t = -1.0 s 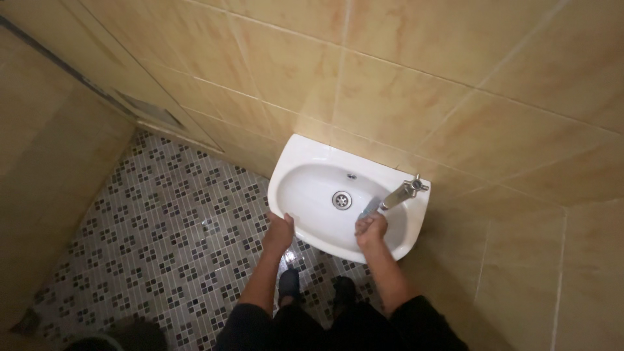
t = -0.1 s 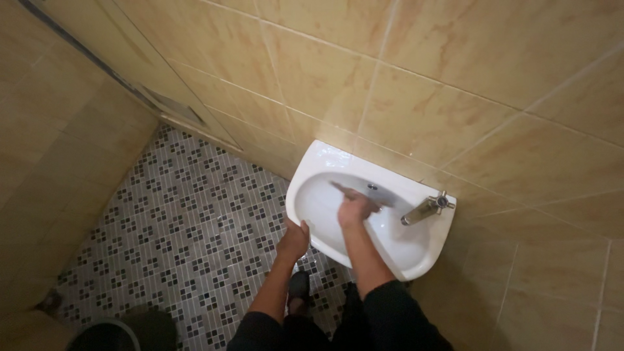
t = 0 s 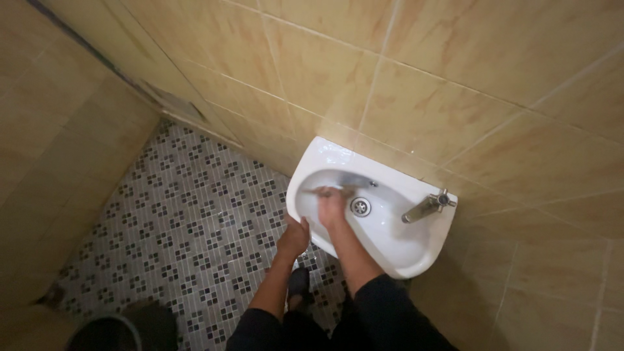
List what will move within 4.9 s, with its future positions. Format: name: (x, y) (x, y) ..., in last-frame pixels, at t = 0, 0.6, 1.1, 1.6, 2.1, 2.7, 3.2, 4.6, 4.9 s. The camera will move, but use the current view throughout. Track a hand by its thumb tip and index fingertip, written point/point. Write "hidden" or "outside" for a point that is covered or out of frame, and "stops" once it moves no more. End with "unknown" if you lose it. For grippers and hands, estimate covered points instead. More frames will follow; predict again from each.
grey scrub brush with handle: (331, 192) (316, 206) (314, 205) (321, 207) (342, 214) (349, 212) (356, 232) (356, 224) (353, 219)
left hand: (304, 219)/(286, 213) (289, 207)/(291, 195) (292, 213)/(288, 191) (289, 220)/(286, 204) (286, 220)/(280, 193) (289, 217)/(282, 199) (285, 230)/(279, 219) (346, 215)/(349, 202) (342, 227)/(344, 220)
right hand: (327, 191)/(343, 184) (315, 200)/(320, 189) (310, 198)/(309, 194) (319, 204)/(315, 198) (345, 197)/(342, 197) (340, 216)/(339, 199) (351, 220)/(346, 204) (346, 242)/(362, 228) (347, 236)/(362, 217)

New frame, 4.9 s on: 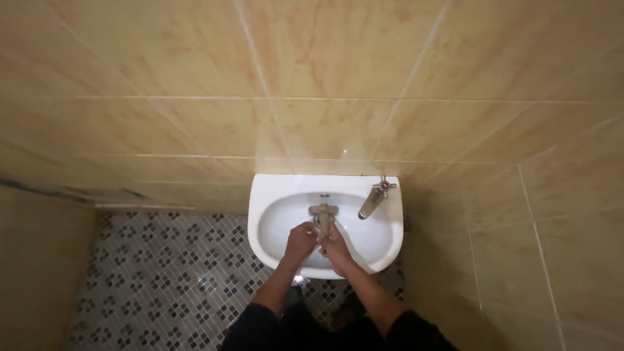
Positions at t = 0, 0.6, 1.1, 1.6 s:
left hand: (316, 233)/(315, 226) (317, 237)/(318, 229) (319, 252)/(320, 251) (328, 258)/(327, 253)
right hand: (323, 240)/(330, 217) (323, 238)/(322, 226) (334, 256)/(336, 242) (330, 267)/(331, 264)

